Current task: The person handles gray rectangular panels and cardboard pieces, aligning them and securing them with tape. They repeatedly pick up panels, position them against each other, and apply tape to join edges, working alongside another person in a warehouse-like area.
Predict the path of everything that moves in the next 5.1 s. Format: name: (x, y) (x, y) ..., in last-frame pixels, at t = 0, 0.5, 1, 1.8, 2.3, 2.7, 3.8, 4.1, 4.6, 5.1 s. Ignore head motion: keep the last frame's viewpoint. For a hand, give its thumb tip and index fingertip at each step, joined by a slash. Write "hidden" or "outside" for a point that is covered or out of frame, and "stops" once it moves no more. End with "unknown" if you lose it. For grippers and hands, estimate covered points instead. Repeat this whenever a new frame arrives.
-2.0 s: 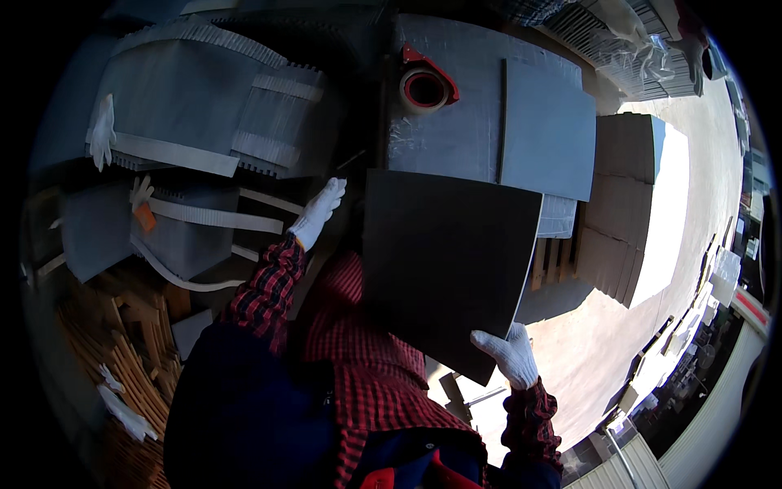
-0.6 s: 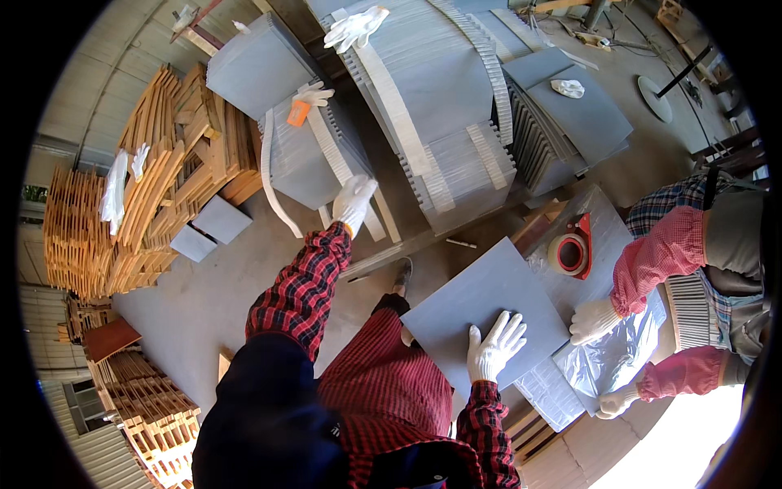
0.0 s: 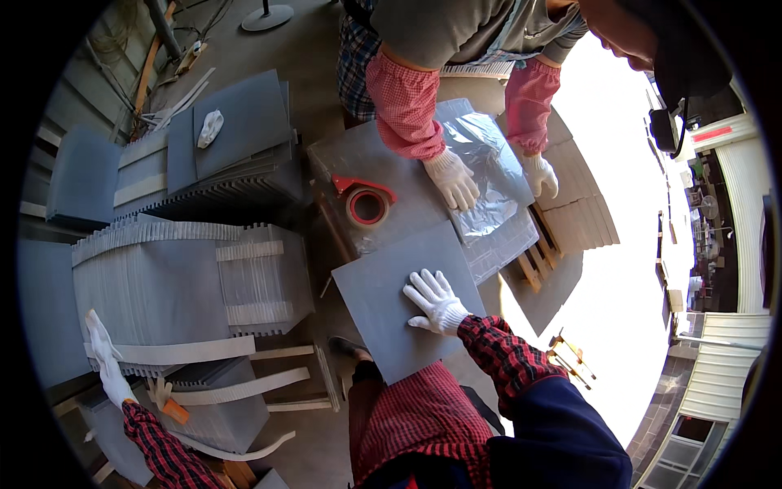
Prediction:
white work glove with yellow cuff: (98, 336) (260, 347) (390, 313) (447, 261) (356, 289) (433, 320) (485, 310) (518, 329) (452, 354) (433, 371)
left hand: (109, 358)/(105, 357) (266, 384)/(252, 376) (389, 343)/(359, 328) (373, 350)/(371, 344) (340, 361)/(354, 346) (351, 357)/(356, 343) (356, 346)/(356, 343) (358, 347)/(354, 345) (370, 343)/(372, 347) (385, 342)/(378, 351)
right hand: (411, 322)/(407, 287) (405, 321)/(402, 287) (415, 305)/(407, 279) (415, 272)/(421, 242) (335, 331)/(321, 306) (428, 358)/(409, 338) (465, 330)/(459, 315) (520, 304)/(520, 294) (450, 332)/(450, 328) (424, 361)/(423, 354)

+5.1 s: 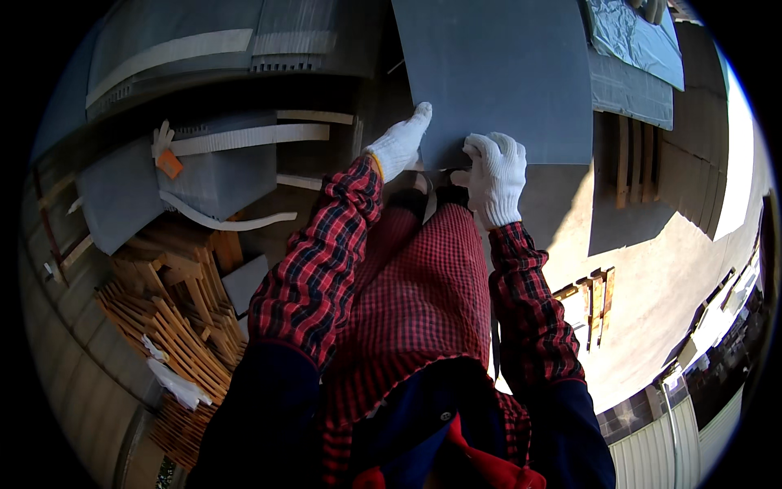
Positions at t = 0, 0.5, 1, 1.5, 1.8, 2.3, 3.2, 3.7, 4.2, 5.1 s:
gray square panel: (499, 76) (500, 76) (497, 71) (493, 65) (478, 77) (460, 141) (486, 175) (607, 124) (653, 60) (634, 0)
white work glove with yellow cuff: (472, 178) (462, 199) (485, 223) (525, 116) (482, 41) outside outside stops
left hand: (426, 104)/(417, 126) (428, 101)/(421, 125) (432, 120)/(438, 128) (413, 110)/(428, 122) (400, 115)/(406, 133) (383, 182)/(394, 196) (385, 208)/(389, 209) (518, 147)/(497, 167) (607, 69)/(585, 95) (615, 19)/outside
right hand: (467, 156)/(469, 142) (449, 206)/(449, 201) (481, 202)/(484, 188) (506, 101)/(509, 73) (476, 44)/(468, 32) (476, 12)/(463, 5) (579, 176)/(561, 188) (672, 166)/(655, 188) (697, 98)/(686, 115) (677, 40)/(677, 38)

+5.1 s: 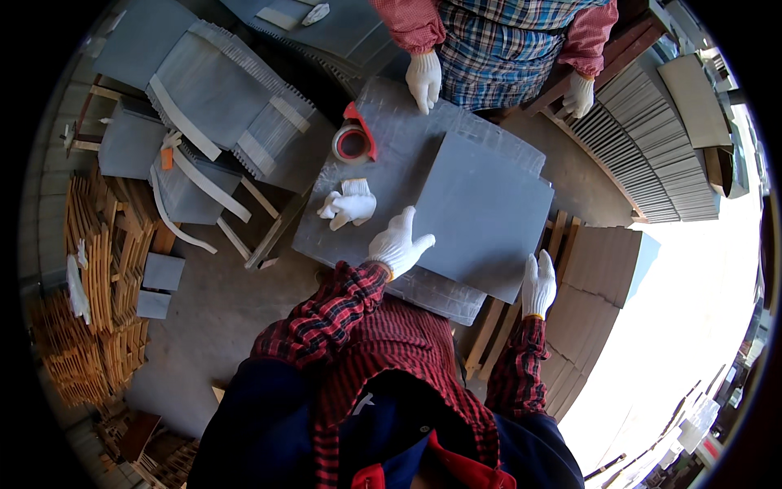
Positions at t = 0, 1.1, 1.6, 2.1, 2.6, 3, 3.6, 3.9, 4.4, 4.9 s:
white work glove with yellow cuff: (171, 141) (171, 141) (171, 141) (171, 141) (171, 141) (171, 141) (171, 141) (171, 141) (170, 142) (187, 152)
left hand: (430, 235)/(406, 210) (425, 236)/(423, 224) (287, 308)/(286, 291) (229, 311)/(234, 302) (199, 289)/(205, 287) (197, 265)/(202, 262) (185, 222)/(189, 225) (192, 220)/(200, 225) (190, 219)/(197, 225) (186, 216)/(194, 225)
right hand: (534, 256)/(547, 253) (511, 278)/(516, 273) (404, 280)/(413, 283) (332, 294)/(339, 293) (246, 251)/(255, 246) (191, 213)/(200, 196) (167, 167)/(178, 144) (169, 161)/(167, 146) (172, 142)/(164, 137) (182, 159)/(184, 151)

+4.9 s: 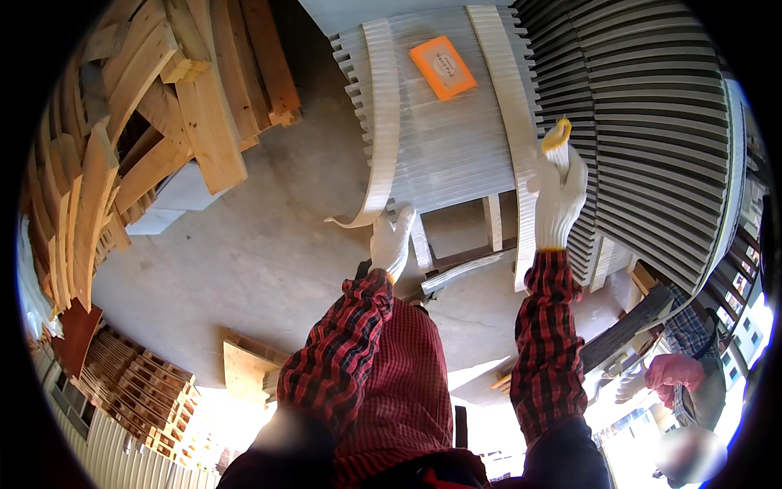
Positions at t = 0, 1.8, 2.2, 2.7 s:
white work glove with yellow cuff: (552, 152) (454, 400) (558, 326) (541, 152)
gray square panel: (455, 200) (411, 393) (455, 294) (442, 144)
left hand: (410, 211)/(391, 210) (348, 418)/(347, 407) (367, 358)/(363, 321) (370, 184)/(356, 124)
right hand: (548, 165)/(555, 146) (481, 379)/(481, 373) (605, 324)/(610, 313) (595, 147)/(596, 133)

